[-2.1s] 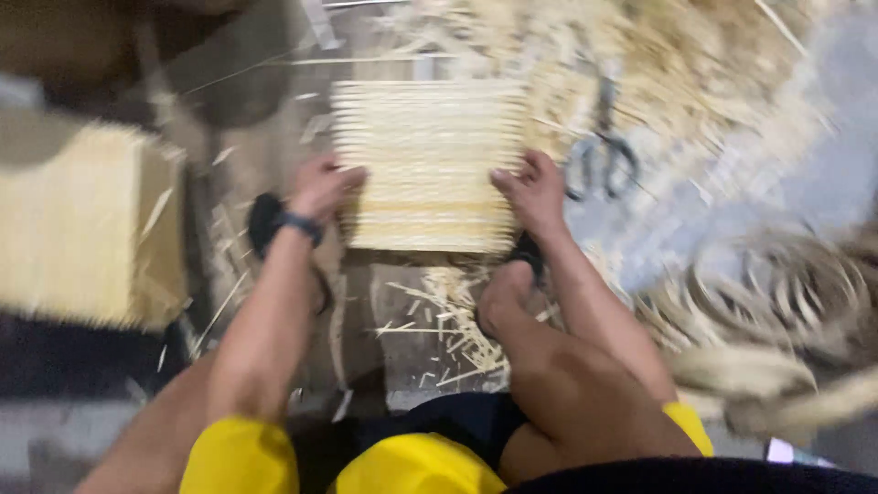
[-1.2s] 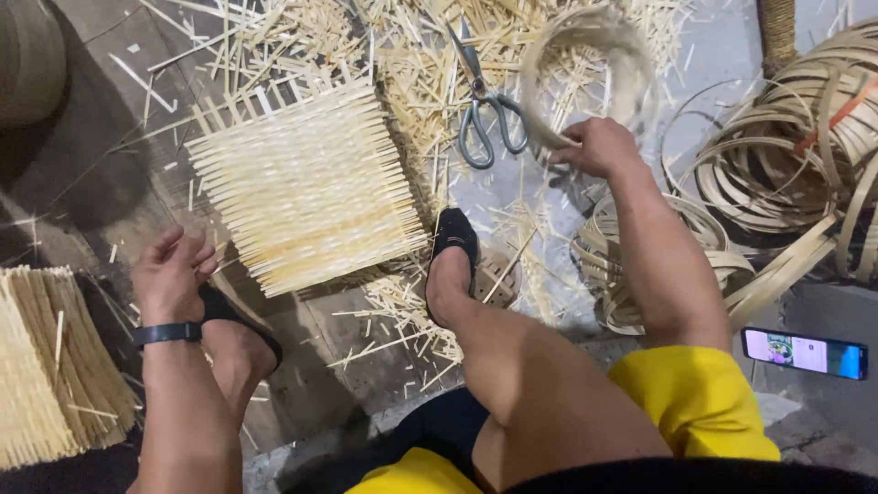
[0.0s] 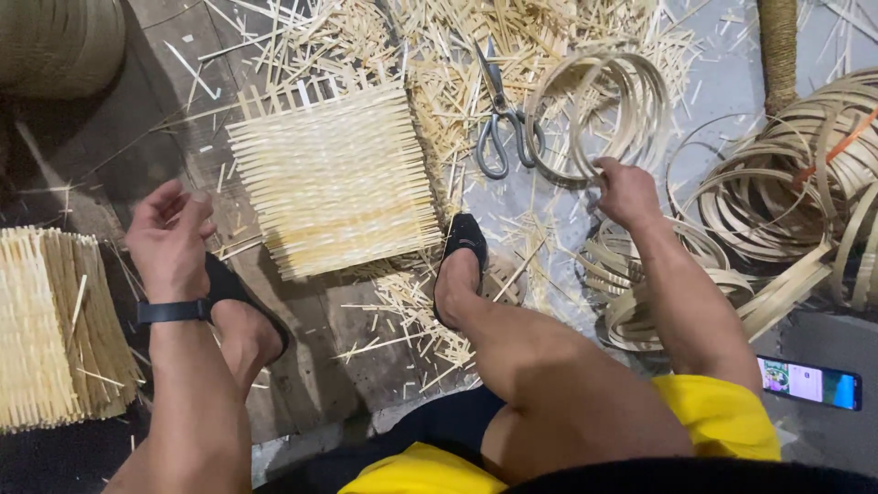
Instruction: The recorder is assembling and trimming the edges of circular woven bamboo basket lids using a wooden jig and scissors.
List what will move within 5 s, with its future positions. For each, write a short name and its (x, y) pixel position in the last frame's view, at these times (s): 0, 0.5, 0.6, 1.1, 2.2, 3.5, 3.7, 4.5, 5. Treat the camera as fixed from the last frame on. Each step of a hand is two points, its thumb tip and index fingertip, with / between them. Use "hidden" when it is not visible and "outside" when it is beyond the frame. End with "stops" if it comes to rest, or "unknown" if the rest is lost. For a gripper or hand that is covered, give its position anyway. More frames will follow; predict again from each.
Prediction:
woven bamboo mat: (336, 178) (336, 178) (336, 178) (336, 178) (336, 178) (336, 178) (336, 178) (336, 178) (307, 164)
single bamboo hoop: (595, 121) (485, 82) (427, 79) (336, 180) (306, 239) (319, 173) (322, 173) (322, 167) (319, 181)
left hand: (199, 199)/(178, 186) (311, 149)/(333, 134) (294, 140)/(330, 124) (200, 154)/(233, 179) (219, 191)/(250, 217) (250, 191)/(236, 180) (255, 193)/(243, 183) (260, 187)/(250, 187) (279, 159)/(257, 143)
right hand: (604, 179)/(599, 167) (573, 151)/(565, 159) (518, 158)/(507, 161) (410, 73)/(419, 125) (312, 127)/(353, 154) (380, 148)/(384, 136) (383, 151)/(390, 145) (389, 155)/(392, 150) (324, 235)/(316, 178)

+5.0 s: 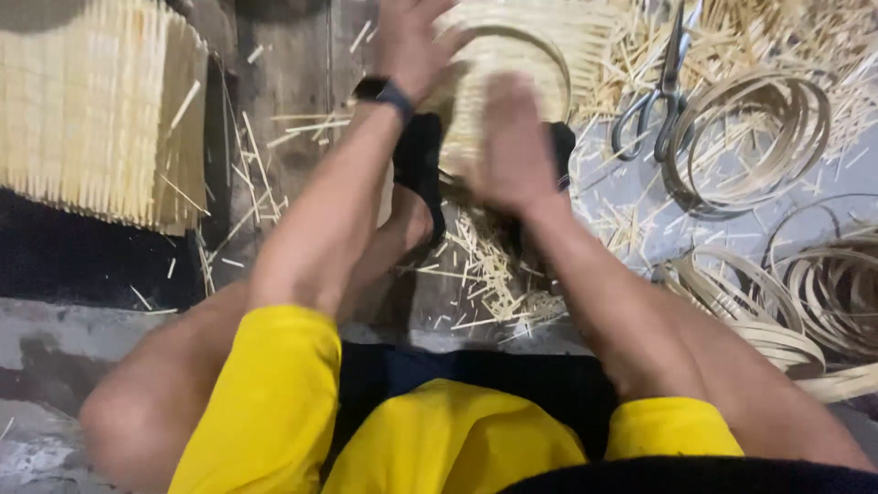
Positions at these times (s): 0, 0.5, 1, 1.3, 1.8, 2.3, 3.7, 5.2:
woven bamboo mat: (501, 75) (520, 69) (492, 112) (502, 85) (505, 91) (508, 101) (528, 136) (509, 132)
single bamboo hoop: (494, 99) (501, 101) (489, 118) (495, 77) (493, 93) (498, 103) (519, 136) (501, 136)
round wooden jig: hidden hidden hidden hidden (493, 88) (501, 100) (521, 136) (502, 136)
large metal scissors: (664, 96) (664, 96) (664, 96) (664, 96) (660, 94) (645, 116) (588, 120) (593, 122)
left hand: (467, 58)/(454, 31) (513, 16)/(510, 14) (500, 25)/(487, 37) (518, 30)/outside (486, 165)/(481, 130) (525, 136)/(483, 46) (511, 180)/(550, 95) (518, 179)/(540, 123)
right hand: (471, 155)/(496, 94) (464, 159)/(466, 114) (540, 42)/(537, 71) outside/(724, 25) (656, 148)/(656, 142) (619, 154)/(661, 131) (597, 143)/(628, 126) (602, 146)/(624, 139)

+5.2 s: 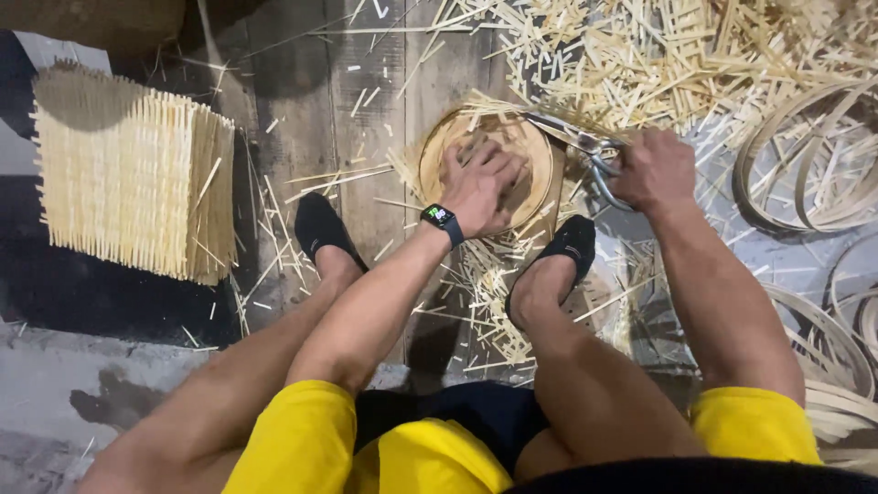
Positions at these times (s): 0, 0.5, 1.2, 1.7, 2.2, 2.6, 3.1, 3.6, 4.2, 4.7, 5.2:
woven bamboo mat: (483, 172) (489, 172) (490, 171) (489, 176) (489, 177) (493, 183) (494, 189) (501, 199) (493, 200) (494, 178) (482, 170)
single bamboo hoop: (484, 172) (489, 170) (490, 174) (489, 174) (489, 177) (493, 182) (493, 187) (501, 197) (493, 200) (494, 178) (485, 170)
round wooden jig: (486, 172) (490, 170) (490, 174) (489, 174) (489, 177) (493, 182) (492, 191) (501, 201) (493, 200) (494, 178) (493, 172)
large metal scissors: (590, 144) (600, 139) (570, 141) (581, 145) (584, 157) (577, 143) (659, 123) stops
left hand: (506, 211)/(522, 155) (526, 208)/(500, 138) (504, 209)/(514, 141) (520, 215)/(509, 131) (518, 221)/(526, 154) (504, 238)/(532, 177) (499, 117)/(493, 105) (528, 139)/(514, 131) (439, 182)/(436, 184) (458, 220)/(464, 212) (449, 198)/(450, 170)
right hand: (604, 167)/(630, 157) (610, 165)/(641, 155) (589, 166)/(620, 146) (599, 167)/(629, 152) (601, 169)/(624, 159) (595, 161)/(623, 155) (585, 179)/(600, 167) (556, 190)/(561, 192) (551, 208)/(556, 215) (544, 204)/(545, 209) (492, 234)/(540, 138)

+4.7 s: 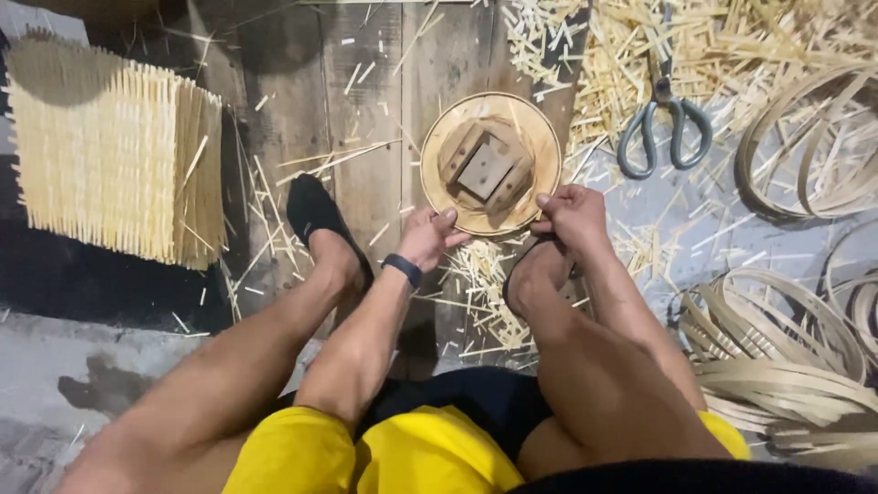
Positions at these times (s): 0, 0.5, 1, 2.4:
round wooden jig: (490, 163) (487, 157) (489, 175) (648, 168)
left hand: (453, 207)/(460, 199) (442, 184)/(444, 155) (426, 140)/(440, 154) (428, 135)/(423, 129)
right hand: (541, 190)/(542, 194) (486, 221)/(534, 120) (474, 205)/(517, 135) (614, 186)/(686, 146)

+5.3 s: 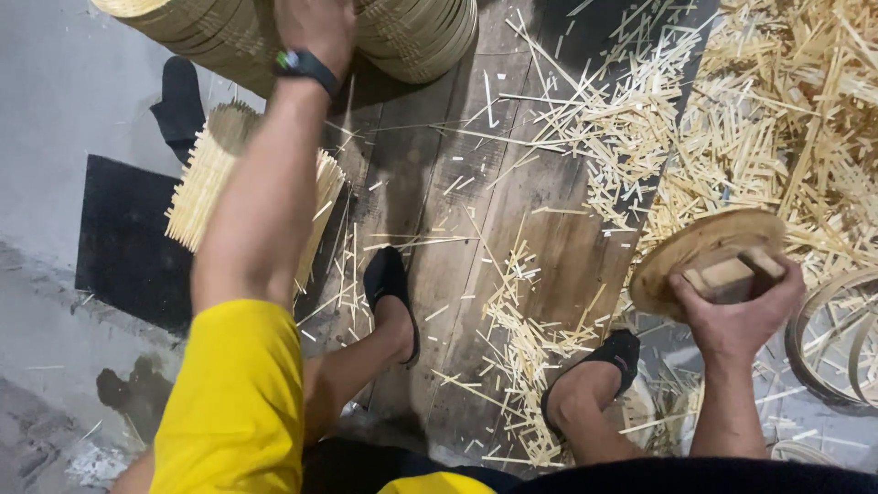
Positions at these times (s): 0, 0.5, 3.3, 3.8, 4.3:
round wooden jig: (708, 261) (540, 256) (527, 266) stops
right hand: (677, 280)/(768, 257) (633, 248)/(603, 248) outside unknown

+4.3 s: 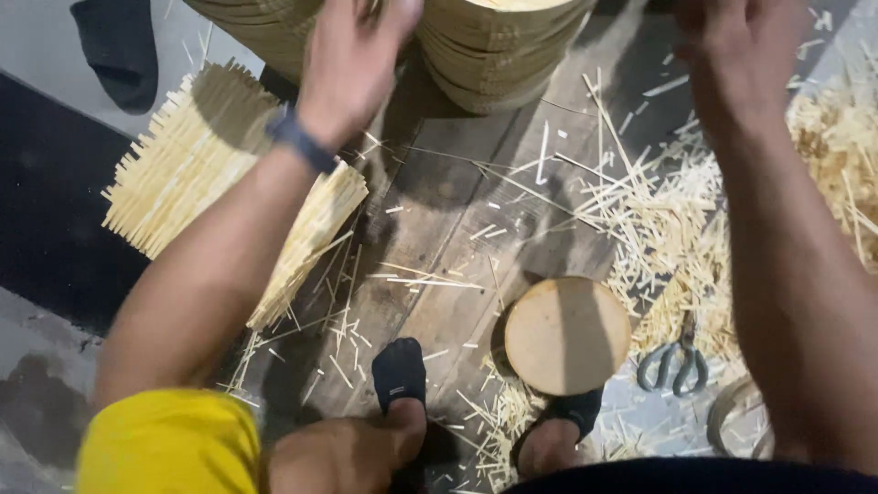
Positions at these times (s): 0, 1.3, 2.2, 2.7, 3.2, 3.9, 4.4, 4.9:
woven bamboo mat: hidden (616, 346) (576, 330) outside stops
single bamboo hoop: hidden hidden hidden (840, 450) outside (720, 401) (671, 380) (595, 295)
left hand: (420, 45)/outside (547, 357)/(547, 329) (504, 270)/(471, 235) (759, 400)/(764, 377) (768, 467)/(714, 493) (637, 298)/(657, 318) (618, 281)/(604, 306) (535, 246)/(534, 233)
right hand: outside/(683, 24) (600, 343)/(601, 341) (733, 420)/(747, 424) (719, 482)/(727, 468) (694, 486)/(700, 477) outside/(809, 427) (813, 417)/(771, 382) (662, 334)/(667, 319)

